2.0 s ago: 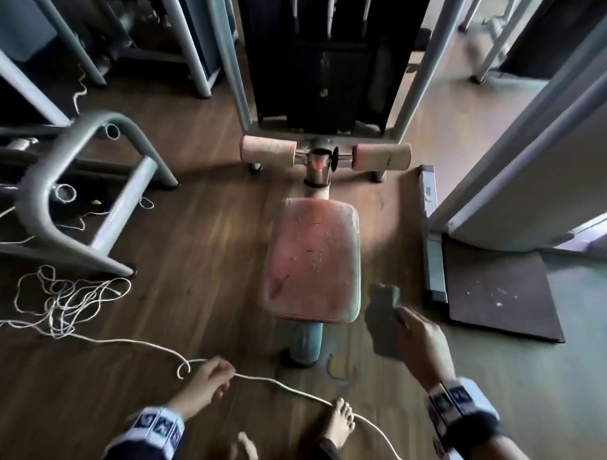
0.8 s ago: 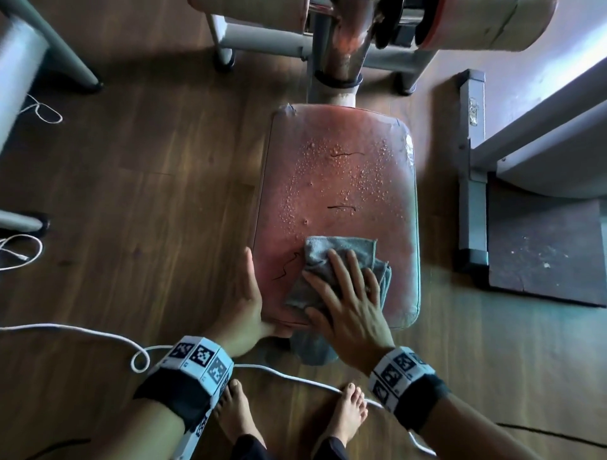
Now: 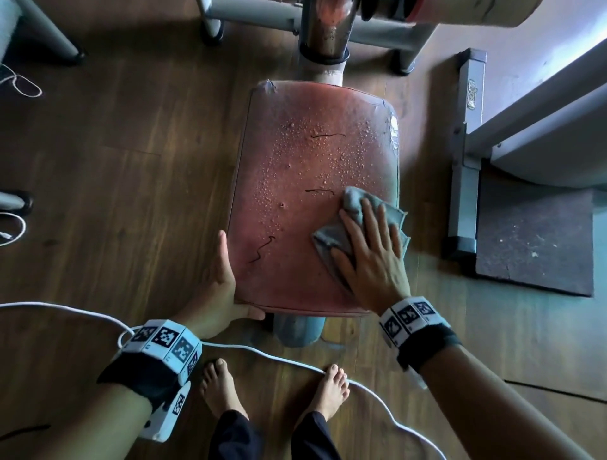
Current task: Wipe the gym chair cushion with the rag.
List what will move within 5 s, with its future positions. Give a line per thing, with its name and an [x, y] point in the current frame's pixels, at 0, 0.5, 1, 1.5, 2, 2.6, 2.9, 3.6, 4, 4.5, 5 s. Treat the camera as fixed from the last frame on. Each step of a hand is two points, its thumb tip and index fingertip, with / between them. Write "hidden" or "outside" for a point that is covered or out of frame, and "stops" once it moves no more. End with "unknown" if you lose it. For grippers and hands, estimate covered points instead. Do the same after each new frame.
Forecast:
gray cloth rag: [361, 232] [365, 226] [362, 261] [306, 278] [275, 275] [256, 279] [261, 278] [258, 271] [268, 270] [274, 271] [264, 255]
left hand: [265, 315]/[218, 232] [265, 315]/[217, 231] [265, 314]/[217, 231] [259, 307]/[219, 246] [227, 287]/[219, 261] [216, 284]/[219, 266] [219, 287]/[219, 267] [217, 284]/[221, 266] [223, 290]/[220, 269] [228, 291]/[221, 272] [207, 269]/[214, 259]
right hand: [336, 250]/[347, 215] [344, 246]/[351, 210] [339, 278]/[352, 244] [281, 305]/[278, 272] [265, 304]/[260, 269] [250, 300]/[253, 266] [260, 295]/[261, 260] [258, 275]/[263, 243] [267, 274]/[272, 241] [277, 274]/[278, 241] [244, 293]/[236, 259]

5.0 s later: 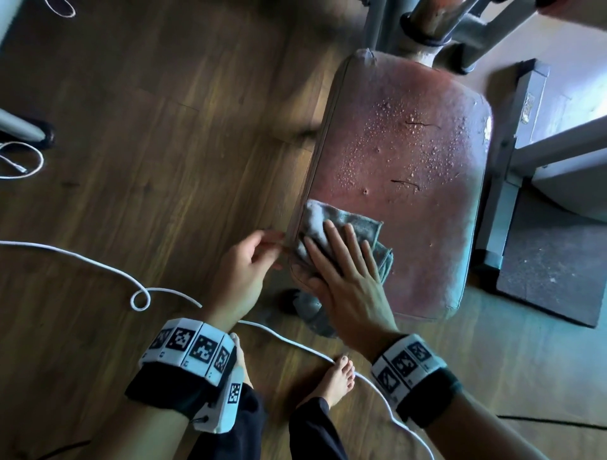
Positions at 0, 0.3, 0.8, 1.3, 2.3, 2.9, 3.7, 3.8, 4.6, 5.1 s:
gray cloth rag: [341, 242] [351, 149] [376, 75] [418, 272] [423, 217] [419, 231] [407, 216] [406, 208] [410, 218] [392, 167]
left hand: [280, 247]/[288, 237] [298, 253]/[295, 235] [301, 252]/[293, 231] [336, 238]/[309, 206] [375, 271]/[325, 169] [376, 271]/[325, 168] [379, 270]/[324, 167] [378, 270]/[322, 170] [377, 270]/[323, 167] [382, 271]/[324, 168]
right hand: [314, 278]/[311, 240] [332, 182]/[326, 148] [344, 89]/[355, 55] [385, 308]/[394, 267] [415, 220]/[424, 185] [421, 229]/[420, 195] [405, 218]/[402, 186] [403, 208]/[401, 177] [410, 215]/[410, 184] [367, 191]/[365, 155]

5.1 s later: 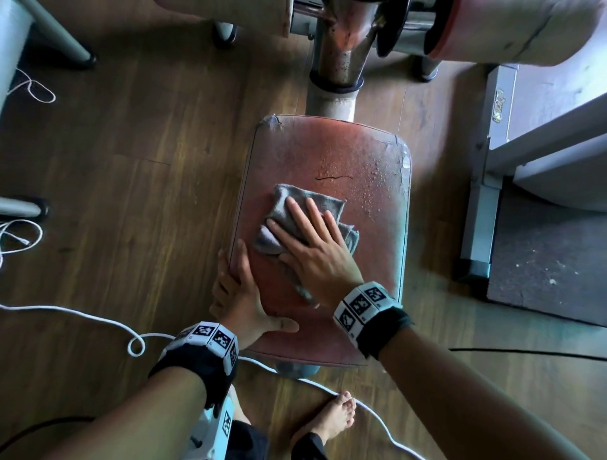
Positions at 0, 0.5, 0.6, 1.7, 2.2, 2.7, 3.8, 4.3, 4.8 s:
gray cloth rag: [303, 226] [380, 232] [375, 235] [394, 179] [394, 175] [392, 222] [385, 315] [382, 316] [377, 329]
right hand: [282, 252]/[275, 219] [359, 261]/[363, 226] [350, 262]/[350, 228] [385, 178]/[414, 153] [386, 173]/[414, 149] [386, 220]/[415, 193] [376, 316]/[409, 288] [373, 316]/[410, 292] [363, 338]/[392, 310]

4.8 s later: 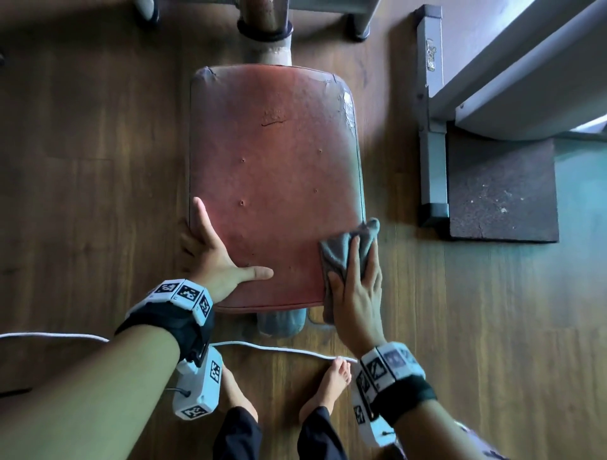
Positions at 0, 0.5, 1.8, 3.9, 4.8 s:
gray cloth rag: [347, 259] [304, 155] [293, 155] [281, 95] [317, 98]
left hand: [272, 270]/[197, 199] [275, 269]/[184, 197] [274, 269]/[186, 197] unknown
right hand: [336, 271]/[358, 238] [292, 163]/[292, 126] [296, 151]/[277, 114] [268, 87]/[262, 55] [299, 70]/[296, 64]

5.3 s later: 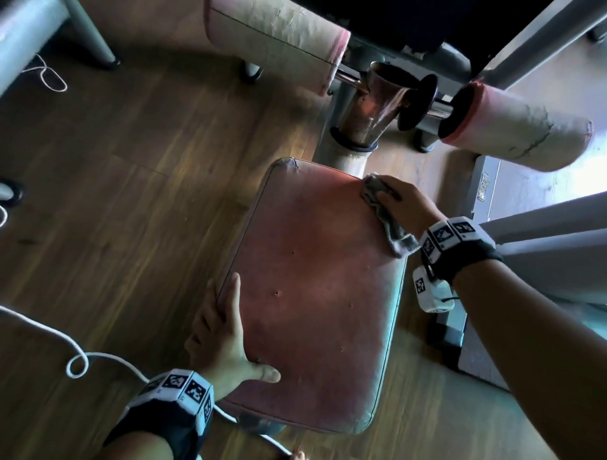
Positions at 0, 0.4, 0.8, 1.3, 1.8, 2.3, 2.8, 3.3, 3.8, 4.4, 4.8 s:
gray cloth rag: [385, 211] [352, 199] [334, 190] [298, 182] [318, 186] [313, 184] [310, 212] [310, 212] [310, 212] [301, 181] [276, 200]
left hand: [274, 371]/[228, 275] [282, 374]/[226, 274] [283, 372]/[227, 275] [281, 371]/[223, 275] [281, 370]/[221, 276] [281, 370]/[223, 275] [285, 379]/[224, 274] [288, 379]/[230, 273] [289, 303]/[261, 260] [320, 189]/[302, 157] [275, 199]/[258, 175]
right hand: [377, 194]/[370, 179] [347, 187]/[336, 162] [323, 178]/[312, 154] [278, 170]/[267, 153] [301, 172]/[290, 150] [283, 199]/[282, 165] [360, 281]/[408, 286] [360, 276]/[409, 281] stops

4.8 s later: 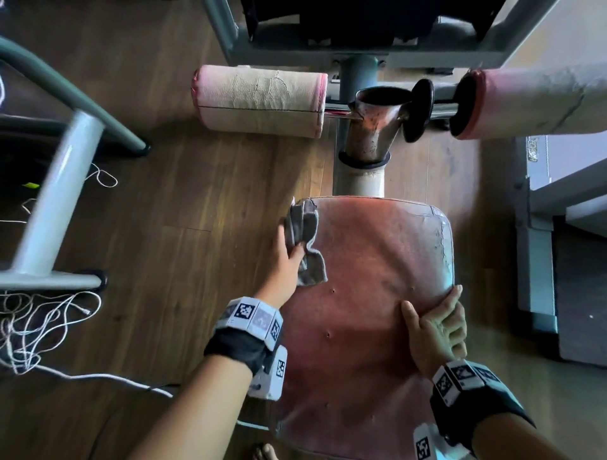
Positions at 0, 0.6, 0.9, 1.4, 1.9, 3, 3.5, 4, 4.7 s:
gray cloth rag: [305, 239] [309, 235] [305, 273] [305, 276] [305, 274] [299, 336] [292, 391] [291, 415] [306, 437]
left hand: [303, 241]/[283, 221] [305, 235]/[286, 212] [301, 280]/[277, 246] [300, 285]/[276, 251] [301, 285]/[279, 250] [298, 357]/[269, 318] [294, 408]/[259, 370] [310, 447]/[266, 410] [307, 452]/[291, 446]
right hand: [405, 298]/[461, 287] [406, 298]/[462, 287] [406, 298]/[463, 288] [406, 298]/[463, 287] [406, 298]/[462, 287] [409, 293]/[466, 285] [414, 304]/[464, 287] [432, 399]/[462, 360] [432, 403]/[457, 358]

